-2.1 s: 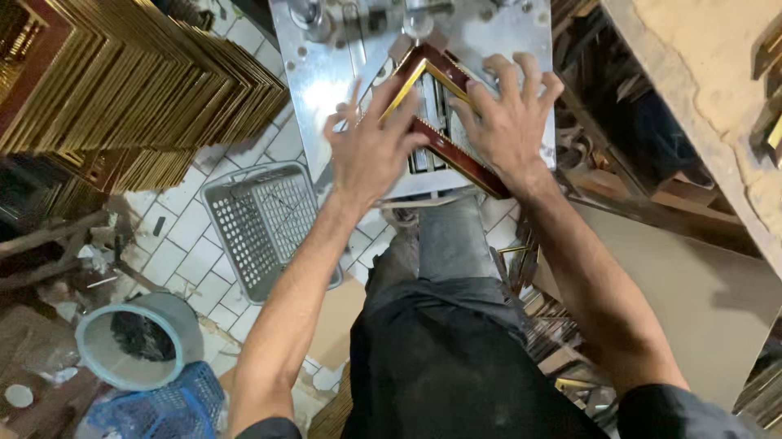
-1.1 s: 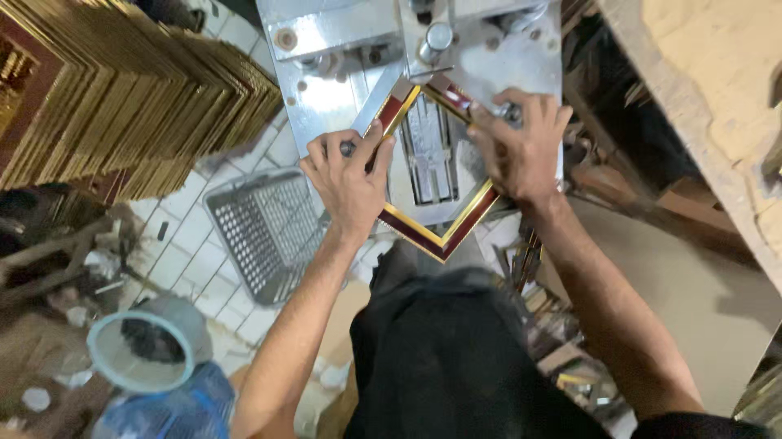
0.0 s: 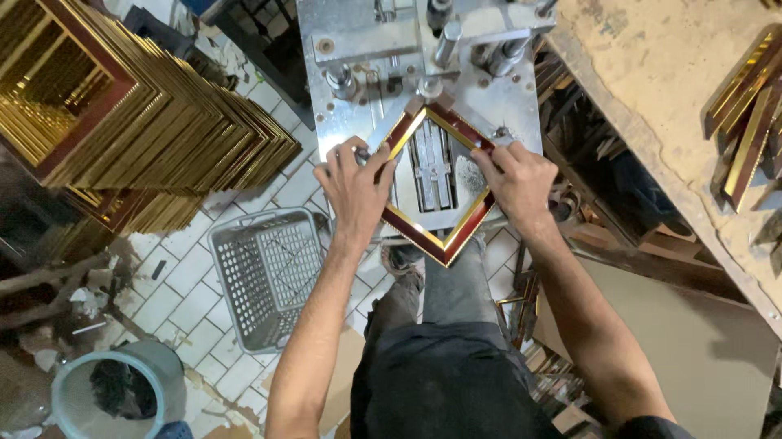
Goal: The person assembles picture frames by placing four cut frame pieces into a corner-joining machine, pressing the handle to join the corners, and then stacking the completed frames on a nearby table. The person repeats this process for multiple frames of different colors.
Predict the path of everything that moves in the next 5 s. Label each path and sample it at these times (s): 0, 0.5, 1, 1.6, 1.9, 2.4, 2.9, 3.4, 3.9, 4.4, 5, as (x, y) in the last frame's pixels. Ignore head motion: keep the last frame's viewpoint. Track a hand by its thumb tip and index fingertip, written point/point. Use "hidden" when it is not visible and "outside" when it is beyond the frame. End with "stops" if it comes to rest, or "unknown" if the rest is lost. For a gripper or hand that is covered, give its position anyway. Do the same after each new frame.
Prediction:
red and gold picture frame with black back: (437, 180) (428, 185) (511, 216) outside outside outside outside outside outside outside hidden
pile of red and gold frame strips: (748, 110) (748, 110) (748, 110) (748, 110) (748, 110) (748, 110) outside outside (779, 167) (764, 161) (772, 157)
left hand: (391, 169)/(385, 154) (390, 162)/(381, 151) (380, 208)/(363, 185) outside outside outside (720, 190)/(735, 137) (666, 165)/(666, 132) (656, 163)/(656, 134) (679, 145)/(662, 106) (714, 103)/(699, 84)
right hand: (477, 158)/(494, 157) (457, 171)/(476, 166) (538, 297)/(529, 273) outside outside outside outside outside outside outside outside

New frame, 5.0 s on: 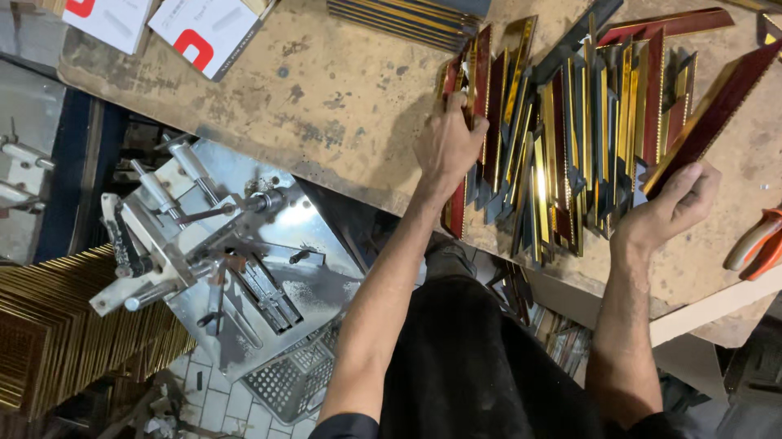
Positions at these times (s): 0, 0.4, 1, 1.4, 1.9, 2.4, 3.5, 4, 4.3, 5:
red and gold picture frame: (715, 116) (722, 214) (614, 275) (638, 261) (301, 274) (268, 251) (265, 252) (251, 268) (250, 275) (250, 275)
pile of red and gold frame strips: (568, 128) (572, 131) (561, 130) (561, 130) (561, 130) (561, 130) (561, 130) (561, 130) (561, 130) (620, 154)
red and gold frame strip: hidden hidden hidden (440, 266) (242, 319) (246, 274) (249, 271) hidden hidden hidden
left hand: (483, 114)/(464, 102) (487, 118)/(478, 100) (507, 216)/(523, 214) (441, 260)/(448, 251) (261, 305)/(239, 295) (259, 286)/(240, 277) (259, 286)/(247, 280) (248, 295)/(236, 290) (348, 260)/(329, 231) (552, 154)/(530, 124)
right hand: (704, 161)/(677, 167) (703, 259)/(677, 253) (565, 296)/(588, 296) (579, 297)/(596, 279) (340, 287)/(318, 270) (303, 256)/(289, 247) (302, 258)/(291, 248) (290, 270)/(288, 256) (491, 184)/(527, 161) (659, 164)/(685, 150)

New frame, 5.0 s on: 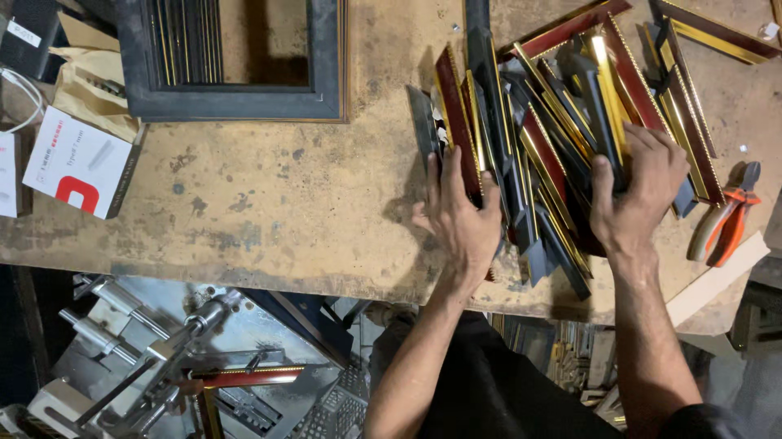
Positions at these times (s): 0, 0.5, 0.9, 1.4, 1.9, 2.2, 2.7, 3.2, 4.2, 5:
red and gold picture frame: (226, 388) (226, 388) (226, 388) (246, 400) (256, 403) (256, 403) (302, 394) (269, 374) (293, 387) (282, 361)
red and gold frame strip: (457, 122) (331, 268) outside (217, 416) (213, 374) (217, 372) (242, 389) hidden hidden hidden
red and gold frame strip: (601, 110) (641, 96) (320, 347) (286, 364) (248, 331) (255, 330) hidden hidden hidden hidden
left hand: (487, 175)/(455, 150) (303, 317)/(264, 311) outside outside/(212, 434) (229, 387)/(211, 381) (232, 385)/(214, 381) (300, 398)/(286, 388) (234, 383)/(221, 380) (263, 428)/(224, 426) (244, 373)/(221, 377)
right hand: (598, 160)/(620, 140) (626, 157)/(661, 139) (346, 358)/(331, 339) (313, 359)/(283, 360) (273, 339)/(262, 335) (270, 338)/(259, 335) (288, 365)/(263, 367) (275, 340)/(264, 332) (309, 349)/(307, 334) (313, 417)/(296, 394)

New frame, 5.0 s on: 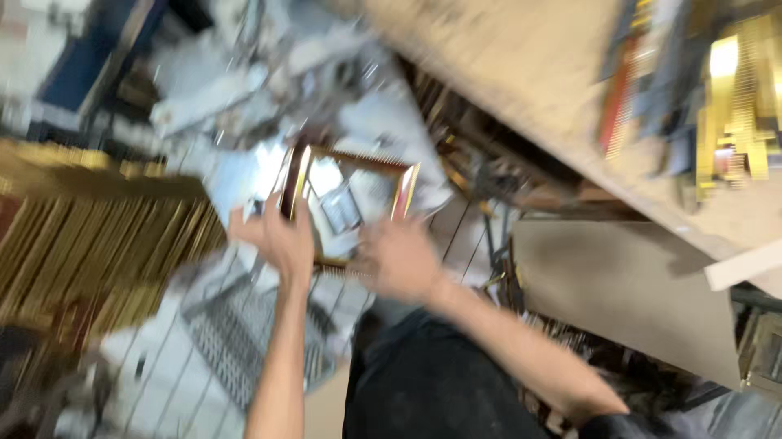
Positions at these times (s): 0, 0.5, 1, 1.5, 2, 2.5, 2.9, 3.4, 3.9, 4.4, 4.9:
red and gold picture frame: (348, 210) (471, 68) (501, 33) stops
red and gold picture frame: hidden hidden hidden (671, 103) (427, 251) (296, 211) (292, 168) (312, 158) (311, 161) (313, 168) (321, 174)
pile of red and gold frame strips: (696, 104) (696, 104) (670, 115) (678, 109) (678, 109) (678, 109) (678, 109) (678, 109) (678, 109) (678, 109) (677, 119)
red and gold frame strip: hidden hidden hidden hidden (519, 213) (436, 189) (384, 174) (352, 152) (352, 154) hidden hidden
left hand: (307, 204)/(281, 198) (393, 224)/(370, 219) (660, 119)/(676, 89) (584, 142)/(624, 118) (391, 260)/(389, 231) (303, 242)/(284, 225) (302, 187)/(286, 170) (310, 195)/(293, 178) (306, 197)/(293, 184) (282, 210)/(268, 199) (491, 166)/(494, 149)
right hand: (366, 268)/(363, 235) (475, 164)/(489, 111) (689, 115)/(728, 109) (658, 147)/(671, 126) (499, 212)/(490, 184) (559, 127)/(565, 99) (396, 206)/(399, 167) (369, 168)/(363, 152) (364, 172)/(357, 154) (374, 170)/(378, 147) (718, 113)/(758, 102)

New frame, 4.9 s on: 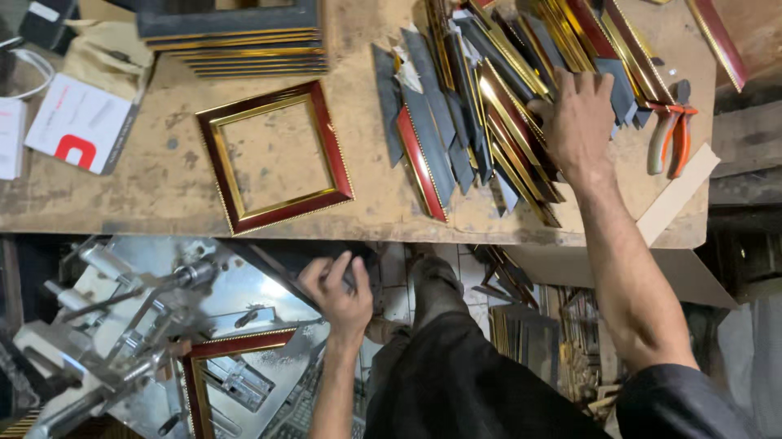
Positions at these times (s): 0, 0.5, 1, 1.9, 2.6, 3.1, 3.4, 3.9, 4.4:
red and gold picture frame: (214, 360) (214, 360) (214, 360) (246, 375) (254, 376) (285, 363) (245, 433) (249, 362) (288, 394)
pile of red and gold frame strips: (513, 104) (506, 115) (529, 92) stops
red and gold frame strip: hidden hidden (431, 201) (208, 386) (202, 357) (226, 359) hidden hidden hidden
red and gold frame strip: hidden (518, 47) (452, 172) (283, 338) (245, 307) (259, 315) (269, 310) hidden hidden
left hand: (358, 261)/(345, 256) (419, 202)/(415, 182) (381, 304)/(372, 299) (219, 409)/(202, 407) (222, 369)/(201, 368) (279, 358)/(271, 345) (251, 407)/(235, 402) (226, 366)/(214, 364) (220, 367)/(189, 369)
right hand: (532, 97)/(561, 68) (537, 84)/(544, 61) (485, 214)/(467, 187) (319, 329)/(298, 324) (277, 312)/(261, 305) (271, 323)/(252, 317) (299, 322)/(282, 309) (271, 311)/(259, 303) (257, 388)/(241, 387)

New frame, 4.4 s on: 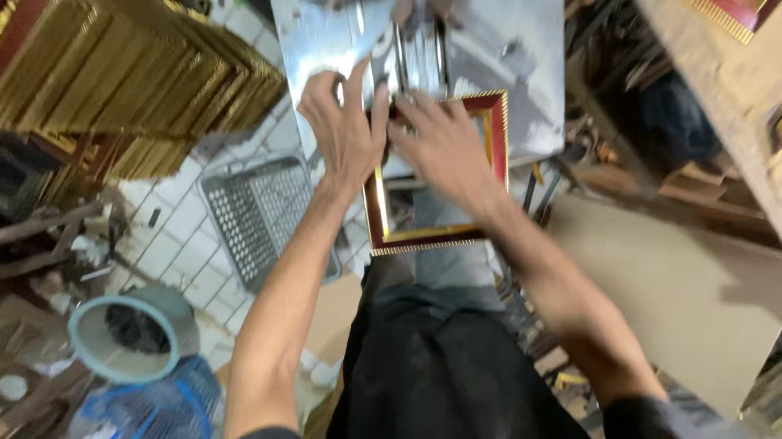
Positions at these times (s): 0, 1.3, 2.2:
red and gold picture frame: (436, 173) (431, 142) outside
left hand: (388, 88)/(364, 58) (394, 131)/(357, 98) (775, 140)/outside
right hand: (402, 141)/(395, 126) (416, 233)/(419, 198) outside

